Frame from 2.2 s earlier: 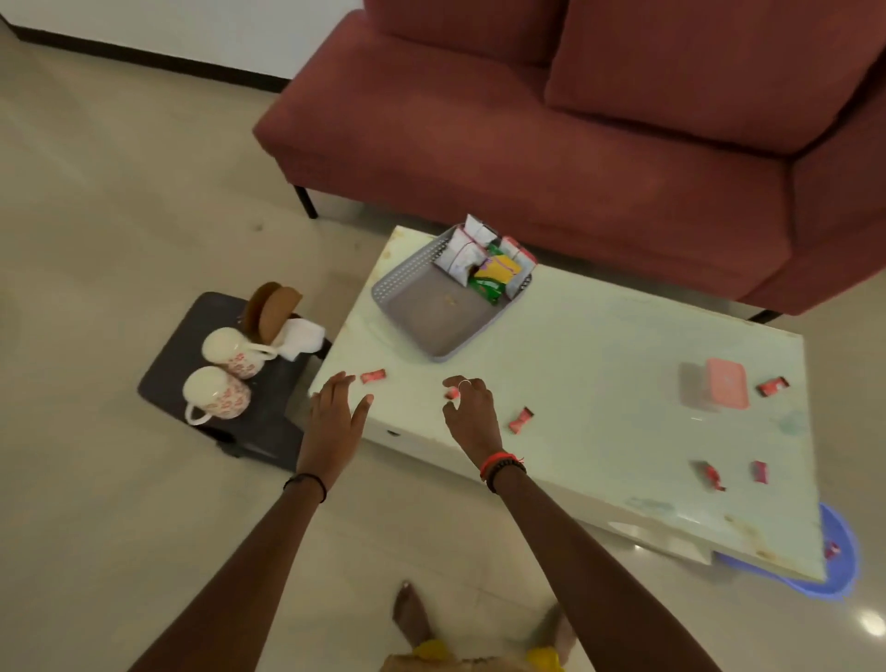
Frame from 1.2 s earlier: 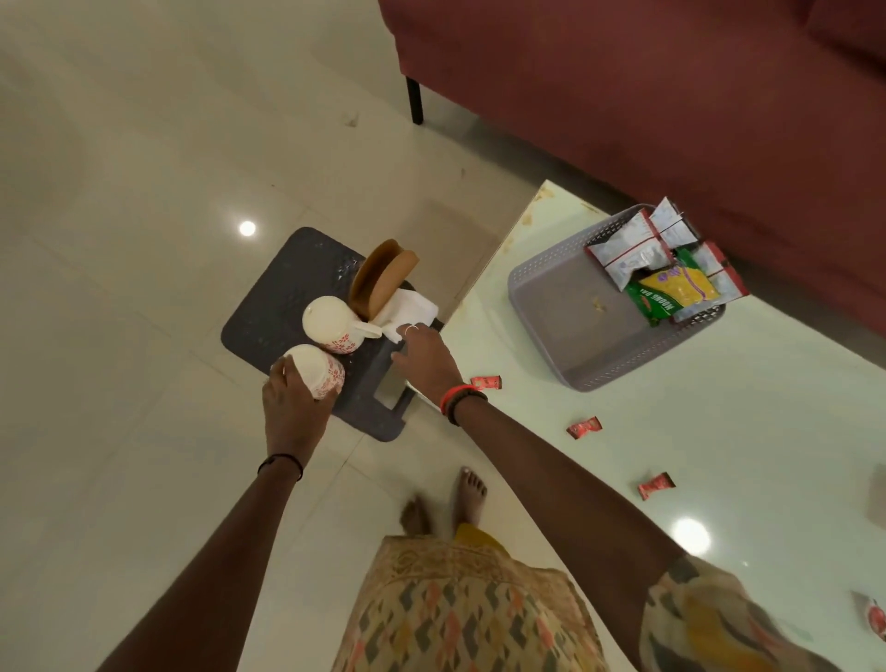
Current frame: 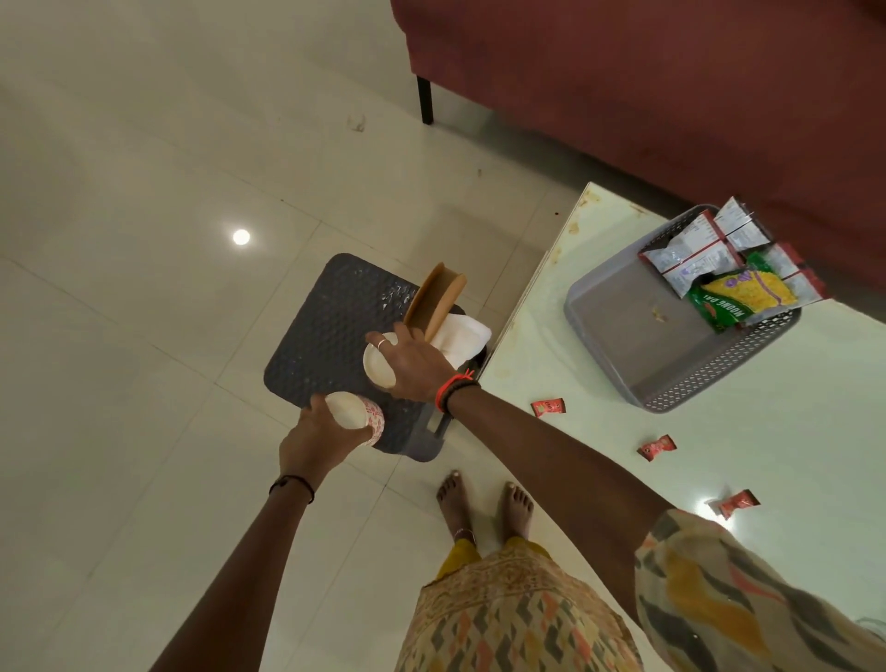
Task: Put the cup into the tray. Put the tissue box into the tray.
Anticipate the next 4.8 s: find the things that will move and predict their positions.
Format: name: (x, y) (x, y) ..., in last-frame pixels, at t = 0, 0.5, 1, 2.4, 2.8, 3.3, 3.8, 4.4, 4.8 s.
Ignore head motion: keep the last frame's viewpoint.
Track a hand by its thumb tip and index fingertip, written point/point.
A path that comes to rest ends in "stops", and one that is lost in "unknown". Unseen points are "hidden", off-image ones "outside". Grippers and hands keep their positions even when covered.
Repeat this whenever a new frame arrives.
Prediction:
white floral mug: (354, 417) (380, 367) (574, 295) (666, 281) stops
white floral mug: (383, 362) (450, 331) (651, 329) (698, 326) (696, 318) (703, 317) (710, 324) stops
left hand: (375, 433)/(325, 396) (409, 369)/(356, 333) (631, 315)/(579, 263) (698, 303)/(674, 250) (705, 263)/(672, 228) (667, 231)/(637, 205) (486, 268)/(455, 243) (439, 330)/(410, 297) (419, 326)/(396, 301)
right hand: (391, 387)/(375, 333) (446, 359)/(474, 291) (649, 341)/(711, 304) (702, 326)/(728, 311) (692, 312)/(724, 305) (708, 306)/(754, 293) (608, 268)/(612, 230) (478, 291)/(440, 252) (461, 292)/(428, 261)

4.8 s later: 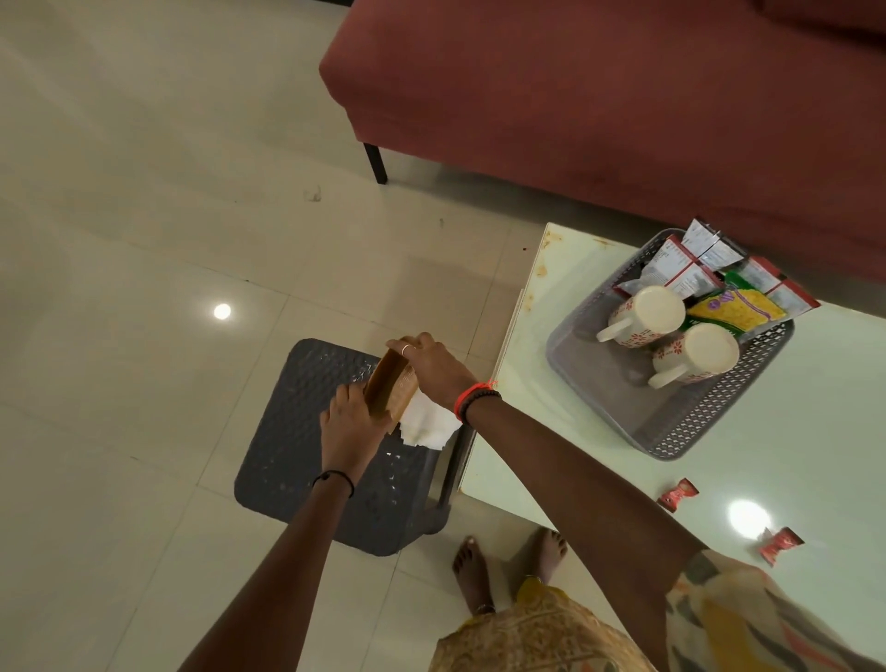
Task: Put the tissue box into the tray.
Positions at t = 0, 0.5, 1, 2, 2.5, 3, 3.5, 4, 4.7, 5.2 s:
wooden tissue holder: (392, 384) (387, 373) (458, 347) (624, 377) (617, 377) (621, 367) (622, 378) stops
white tissues: (429, 421) (429, 421) (429, 421) (429, 421) (429, 421) (429, 421) (450, 410) (433, 413) (501, 396) (631, 372)
left hand: (394, 412)/(365, 388) (378, 400)/(357, 368) (439, 370)/(430, 333) (603, 356)/(633, 339) (600, 358)/(625, 341) (573, 348)/(585, 328) (431, 401)/(416, 383) (417, 407)/(406, 407) (480, 373)/(472, 364) (595, 351)/(601, 354)
right hand: (433, 367)/(393, 340) (436, 360)/(397, 322) (509, 338)/(488, 310) (654, 404)/(664, 387) (641, 405)/(653, 387) (634, 381)/(656, 372) (481, 410)/(492, 386) (437, 416)/(457, 388) (519, 384)/(523, 385) (643, 380)/(648, 373)

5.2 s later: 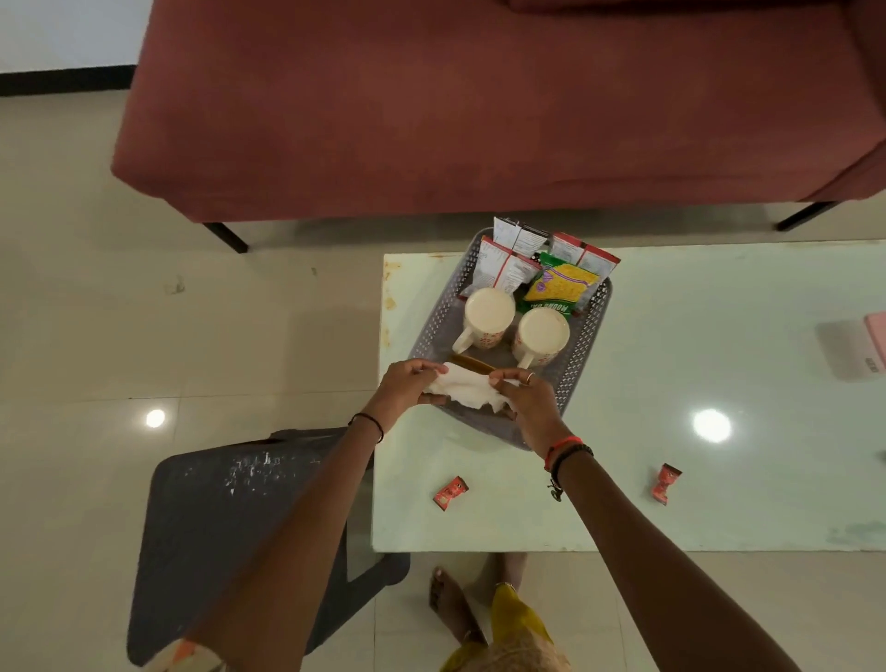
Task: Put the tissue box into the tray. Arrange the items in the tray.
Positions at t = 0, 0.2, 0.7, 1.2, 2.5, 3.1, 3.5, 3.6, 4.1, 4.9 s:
white tissues: (469, 387) (488, 379) (492, 380) (489, 380) (694, 354) stops
gray plastic tray: (509, 338) (509, 338) (509, 338) (509, 338) (516, 339) (516, 336) (511, 342) (507, 346) (503, 380) (673, 480)
left hand: (438, 375)/(446, 374) (456, 361)/(466, 363) (465, 369)/(463, 361) (452, 365)/(455, 363) (441, 396)/(459, 405) (438, 397)/(464, 399) (428, 398)/(453, 401) (421, 399)/(446, 402) (401, 421)/(418, 428) (525, 424)/(550, 465)
right hand: (492, 384)/(491, 379) (512, 382)/(508, 381) (521, 397)/(525, 399) (525, 395)/(524, 398) (535, 210)/(560, 228) (528, 206)/(555, 225) (535, 213)/(556, 242) (535, 215)/(562, 237) (576, 242)/(586, 281) (878, 362)/(858, 405)

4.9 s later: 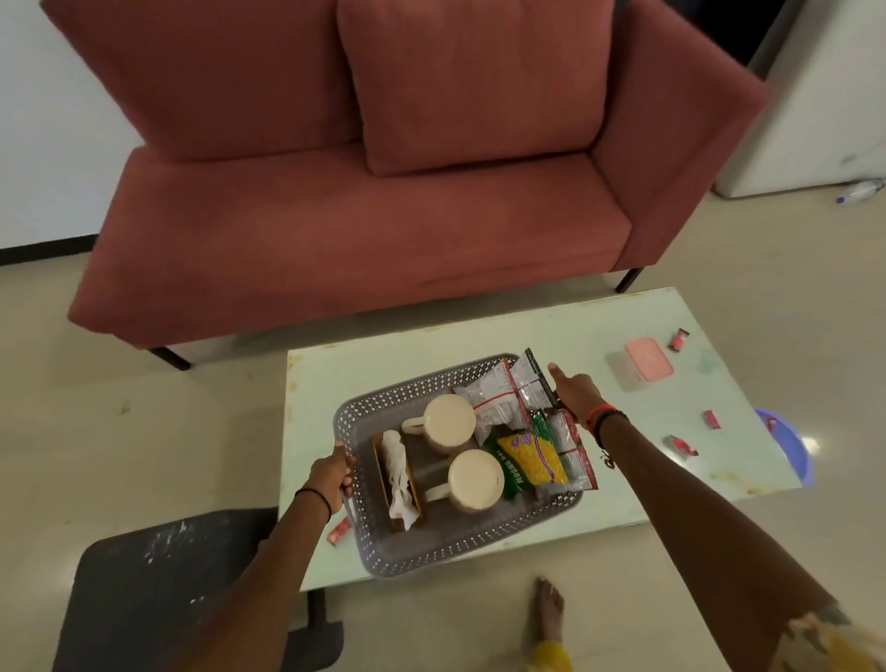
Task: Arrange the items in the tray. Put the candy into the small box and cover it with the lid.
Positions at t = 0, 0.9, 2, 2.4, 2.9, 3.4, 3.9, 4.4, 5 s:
gray plastic tray: (455, 464) (561, 399) (539, 379) stops
left hand: (347, 440)/(358, 462) (482, 378)/(488, 391) (467, 360)/(462, 381) (464, 395)/(453, 418) (532, 438)/(532, 456) (633, 420)/(635, 433) (686, 386)/(682, 387) (668, 370)/(655, 352) (668, 371)/(655, 352)
right hand: (553, 364)/(559, 393) (644, 339)/(645, 360) (615, 326)/(615, 350) (642, 344)/(638, 365) (688, 421)/(686, 420) (730, 421)/(716, 418) (729, 387)/(727, 381) (668, 349)/(665, 338) (651, 346)/(650, 335)

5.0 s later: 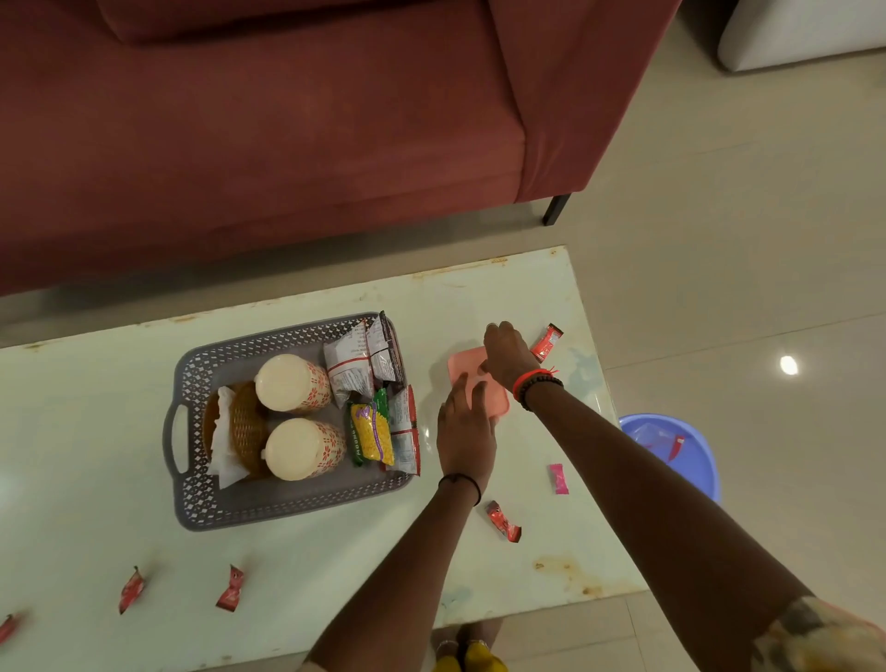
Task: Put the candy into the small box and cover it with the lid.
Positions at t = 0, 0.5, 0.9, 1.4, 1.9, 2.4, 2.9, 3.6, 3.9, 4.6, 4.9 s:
pink plastic lid: (478, 380) (477, 382) (479, 391) (480, 393) (519, 433) (560, 435) (557, 415) stops
left hand: (491, 413)/(481, 378) (486, 417)/(477, 380) (461, 429)/(471, 403) (461, 452)/(464, 427) (464, 481)/(467, 454) (474, 514)/(472, 487) (458, 521)/(459, 497) (329, 593)/(329, 562) (208, 629)/(208, 598) (104, 613)/(104, 592) (130, 587)/(127, 578)
right hand: (484, 365)/(491, 342) (491, 363)/(491, 341) (496, 363)/(492, 350) (503, 372)/(502, 361) (544, 442)/(543, 431) (565, 461)/(560, 463) (549, 451)/(544, 445) (428, 528)/(430, 526) (320, 564)/(316, 573) (224, 598)/(247, 574) (219, 587)/(241, 563)

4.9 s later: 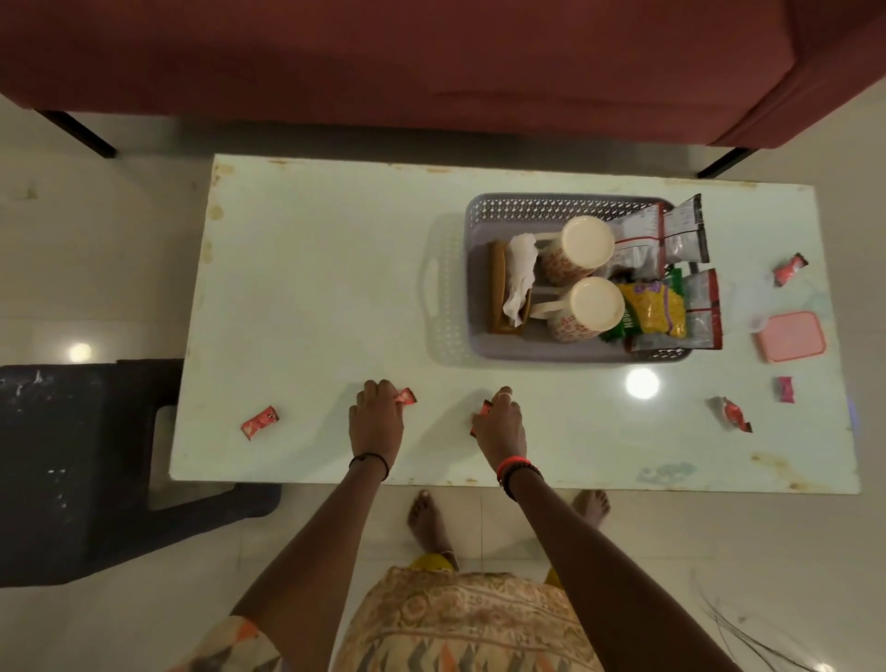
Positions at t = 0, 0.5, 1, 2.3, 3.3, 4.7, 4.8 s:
red wrapped candy: (259, 421) (259, 421) (272, 417) (302, 411) (568, 295) (743, 298) hidden
red wrapped candy: (403, 398) (319, 407) (286, 427) (317, 421) (591, 314) (759, 308) hidden
red wrapped candy: (482, 414) (470, 423) (464, 416) (557, 420) (764, 358) (773, 289) (773, 289)
left hand: (399, 400)/(389, 393) (311, 418)/(304, 412) (276, 437)/(272, 425) (312, 428)/(306, 424) (591, 322)/(588, 311) (770, 297)/(753, 288) (776, 299)/(753, 288)
right hand: (483, 416)/(494, 403) (475, 424)/(471, 421) (470, 417)/(465, 416) (556, 417)/(558, 414) (780, 363)/(782, 355) (791, 385)/(776, 385) (764, 395)/(759, 391)

